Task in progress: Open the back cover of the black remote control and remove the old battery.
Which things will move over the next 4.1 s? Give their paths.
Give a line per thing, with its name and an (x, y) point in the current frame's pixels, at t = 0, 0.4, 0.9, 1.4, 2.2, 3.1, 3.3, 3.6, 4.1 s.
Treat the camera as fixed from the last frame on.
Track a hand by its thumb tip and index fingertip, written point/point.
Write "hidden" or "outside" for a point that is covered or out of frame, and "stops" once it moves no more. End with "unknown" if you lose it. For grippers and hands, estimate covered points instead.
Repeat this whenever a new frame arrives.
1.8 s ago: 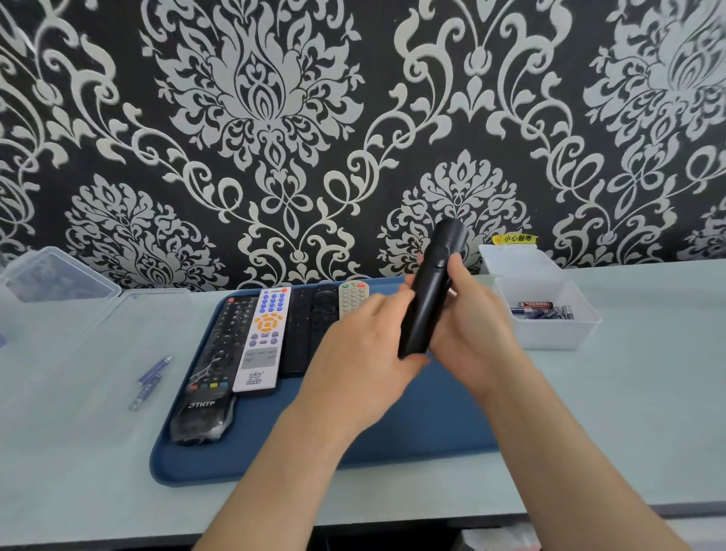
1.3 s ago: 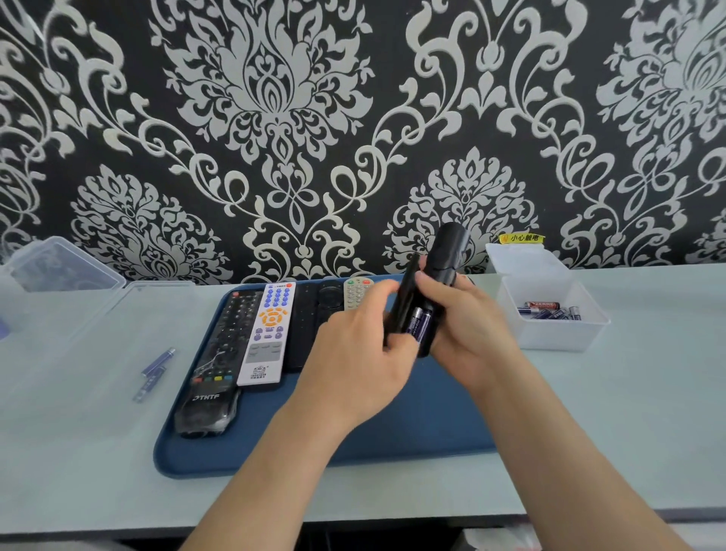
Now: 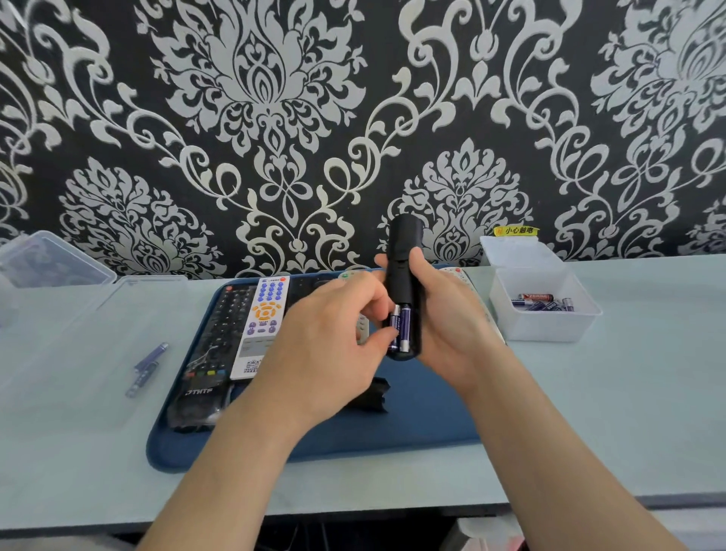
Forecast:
slim black remote control: (404, 286) (410, 290) (408, 288) (411, 290) (404, 301) (410, 297) (412, 298) (406, 303) (403, 322)
purple AAA battery: (395, 327) (403, 334) (401, 309) hidden hidden hidden hidden hidden hidden
purple AAA battery: (405, 328) (405, 328) (405, 328) (405, 328) (414, 345) (416, 334) (416, 334) (421, 344) (434, 315)
left hand: (395, 328)/(385, 315) (403, 324)/(395, 315) (400, 314)/(392, 281) (412, 339)/(413, 312) (416, 356)/(415, 327) (423, 346)/(416, 315) (417, 343)/(418, 312) (419, 365)/(429, 319) (433, 324)/(399, 312)
right hand: (410, 249)/(373, 264) (411, 253)/(377, 268) (410, 250)/(373, 268) (416, 253)/(380, 268) (399, 263)/(371, 289) (410, 258)/(381, 278) (410, 260)/(386, 283) (395, 274)/(374, 289) (428, 259)/(385, 287)

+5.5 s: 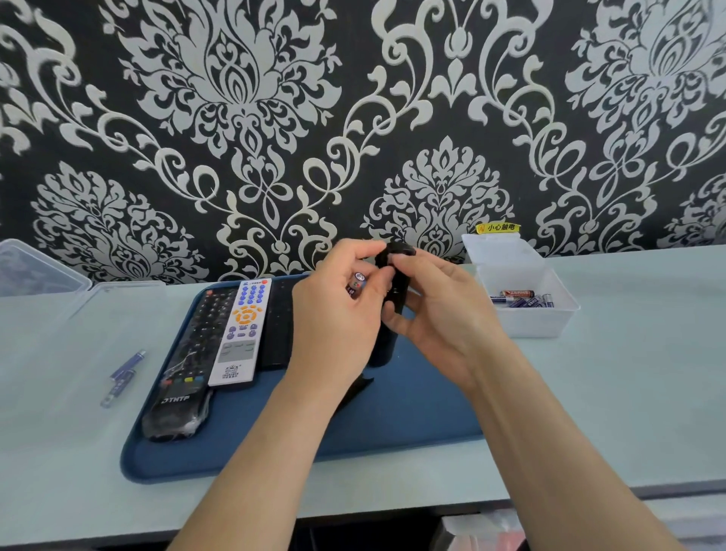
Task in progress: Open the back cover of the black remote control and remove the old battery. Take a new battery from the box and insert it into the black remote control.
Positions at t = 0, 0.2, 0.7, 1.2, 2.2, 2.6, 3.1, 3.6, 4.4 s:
slim black remote control: (390, 302) (395, 302) (396, 306) (369, 328) (311, 333) (518, 280) (587, 313) (575, 317) (580, 321)
purple AAA battery: (356, 283) (364, 281) (370, 280) (259, 277) (45, 406) stops
purple AAA battery: hidden hidden (374, 264) (279, 298) (120, 365) stops
left hand: (388, 266)/(389, 245) (402, 270)/(397, 248) (391, 265)/(395, 248) (269, 280)/(281, 258) (303, 291)/(302, 258) (462, 263)/(479, 253) (504, 296)/(511, 297) (486, 295)/(485, 289) (527, 304)/(545, 298)
right hand: (385, 261)/(379, 259) (395, 265)/(382, 257) (389, 266)/(374, 260) (354, 276)/(353, 254) (303, 279)/(278, 270) (486, 262)/(494, 257) (563, 292)/(558, 290) (549, 295)/(546, 295) (556, 301)/(545, 296)

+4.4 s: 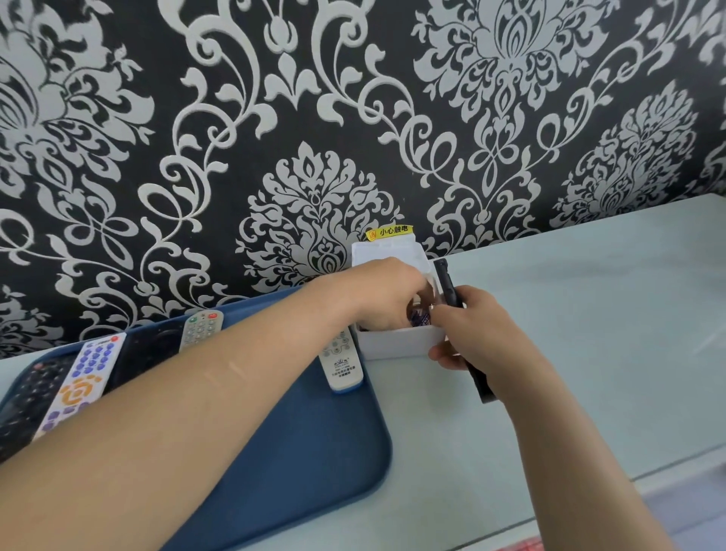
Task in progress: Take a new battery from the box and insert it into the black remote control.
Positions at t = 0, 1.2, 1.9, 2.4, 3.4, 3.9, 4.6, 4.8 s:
slim black remote control: (463, 329) (397, 299) (237, 352) (201, 353) (171, 380) (182, 396) (215, 370) (217, 370)
purple AAA battery: hidden (343, 264) (178, 338) (158, 334) (131, 315) (142, 335) (190, 302) (190, 302)
purple AAA battery: hidden hidden hidden hidden (76, 335) (100, 339) (131, 329) (128, 322)
left hand: (412, 318)/(434, 305) (337, 277)/(355, 263) (193, 360)/(174, 290) (169, 359)/(163, 280) (161, 338)/(121, 288) (146, 324)/(140, 298) (99, 306)/(124, 289) (116, 311)/(134, 307)
right hand: (437, 311)/(427, 307) (344, 277)/(358, 275) (172, 349)/(184, 332) (176, 322)/(163, 297) (156, 328)/(113, 338) (149, 343)/(131, 358) (195, 317)/(177, 327) (197, 315)/(178, 326)

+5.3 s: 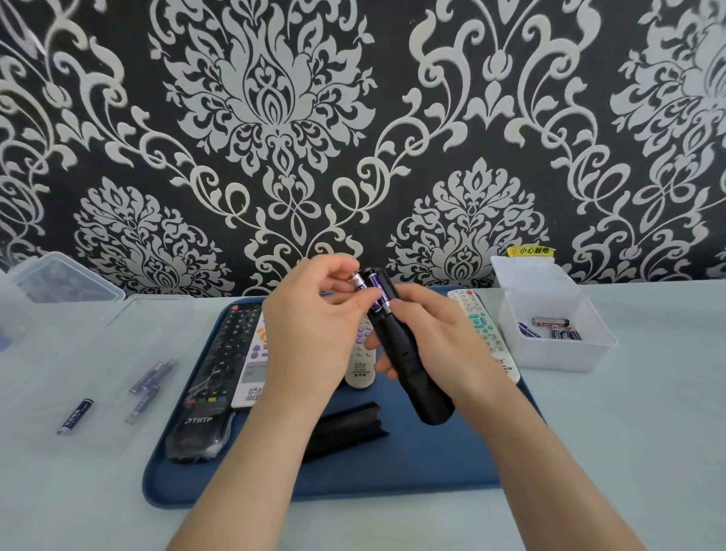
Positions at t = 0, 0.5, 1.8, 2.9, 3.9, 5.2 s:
slim black remote control: (404, 347) (424, 338) (426, 313) (416, 308) (411, 302) (415, 322)
long black battery cover: (341, 431) (341, 431) (361, 427) (394, 335) (395, 326) (395, 351)
purple AAA battery: (365, 291) (400, 279) (387, 346) hidden hidden hidden
left hand: (377, 288)/(361, 263) (406, 296)/(410, 273) (371, 433)/(357, 406) (398, 351)/(405, 299) (412, 336)/(403, 293) (399, 389)/(415, 299)
right hand: (390, 302)/(367, 300) (407, 293)/(393, 298) (420, 279)/(426, 292) (437, 267)/(407, 290) (425, 269)/(386, 299) (425, 285)/(426, 253)

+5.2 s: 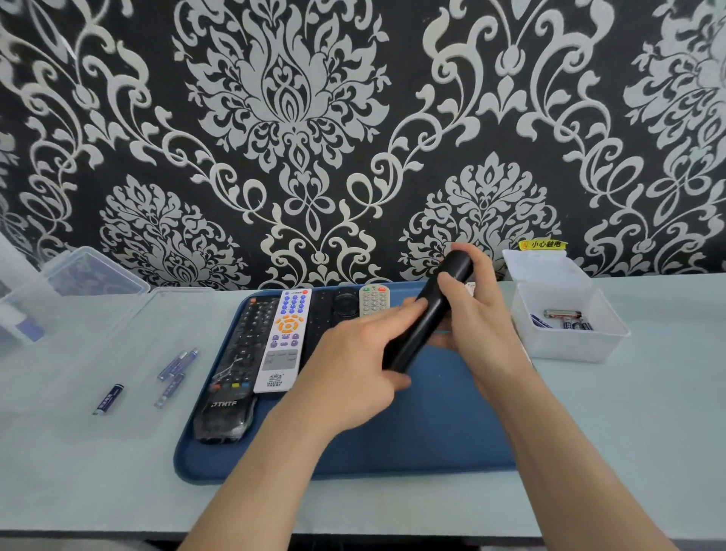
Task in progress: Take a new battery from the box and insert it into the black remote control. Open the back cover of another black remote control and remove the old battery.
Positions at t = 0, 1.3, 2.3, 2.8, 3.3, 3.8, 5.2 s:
slim black remote control: (429, 311) (453, 315) (457, 323) stops
black-backed remote with beige face: (374, 302) (374, 302) (383, 308) (411, 294) (423, 283) (450, 296) (427, 300)
small black battery cover with label: hidden hidden (379, 320) (411, 327) (410, 331) (419, 340) (369, 435)
left hand: (413, 376)/(429, 289) (452, 336)/(455, 340) (376, 313)/(406, 308) (397, 305)/(419, 276) (394, 302)/(397, 272) (429, 349)/(433, 329) (418, 327)/(415, 301)
right hand: (438, 276)/(440, 245) (461, 332)/(445, 325) (386, 299)/(366, 310) (414, 302)/(394, 305) (414, 328)/(382, 297) (426, 296)/(411, 300) (426, 274)/(399, 298)

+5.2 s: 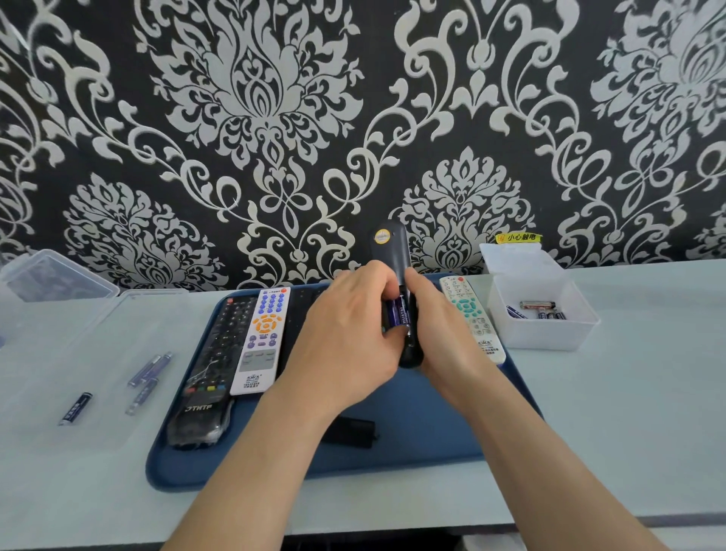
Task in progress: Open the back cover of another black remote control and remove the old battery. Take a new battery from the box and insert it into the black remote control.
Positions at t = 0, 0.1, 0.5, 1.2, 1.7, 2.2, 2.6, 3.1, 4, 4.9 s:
black-backed remote with beige face: (397, 293) (395, 294) (393, 287) (400, 285) (396, 286) (401, 285) (408, 287) (355, 289) (293, 313) (590, 288)
blue AAA battery: (392, 312) (391, 311) (391, 304) (358, 310) (373, 317) (387, 324) (397, 329) (284, 313) (77, 413) hidden
blue AAA battery: (404, 311) (404, 311) (404, 311) (404, 311) (403, 311) (408, 294) (416, 299) (295, 295) (90, 402) hidden
left hand: (396, 321)/(392, 295) (399, 318)/(392, 295) (390, 312)/(400, 285) (385, 299)/(403, 293) (408, 322)/(400, 304) (409, 322)/(421, 317) (425, 322)/(431, 313) (308, 268)/(321, 283) (281, 292)/(265, 247) (517, 287)/(534, 291)
right hand: (403, 268)/(376, 293) (405, 271)/(379, 297) (397, 283)/(381, 302) (409, 275)/(380, 288) (401, 265)/(372, 299) (407, 268)/(384, 298) (411, 277)/(395, 294) (343, 298)/(331, 291) (296, 340)/(266, 320) (594, 294)/(588, 306)

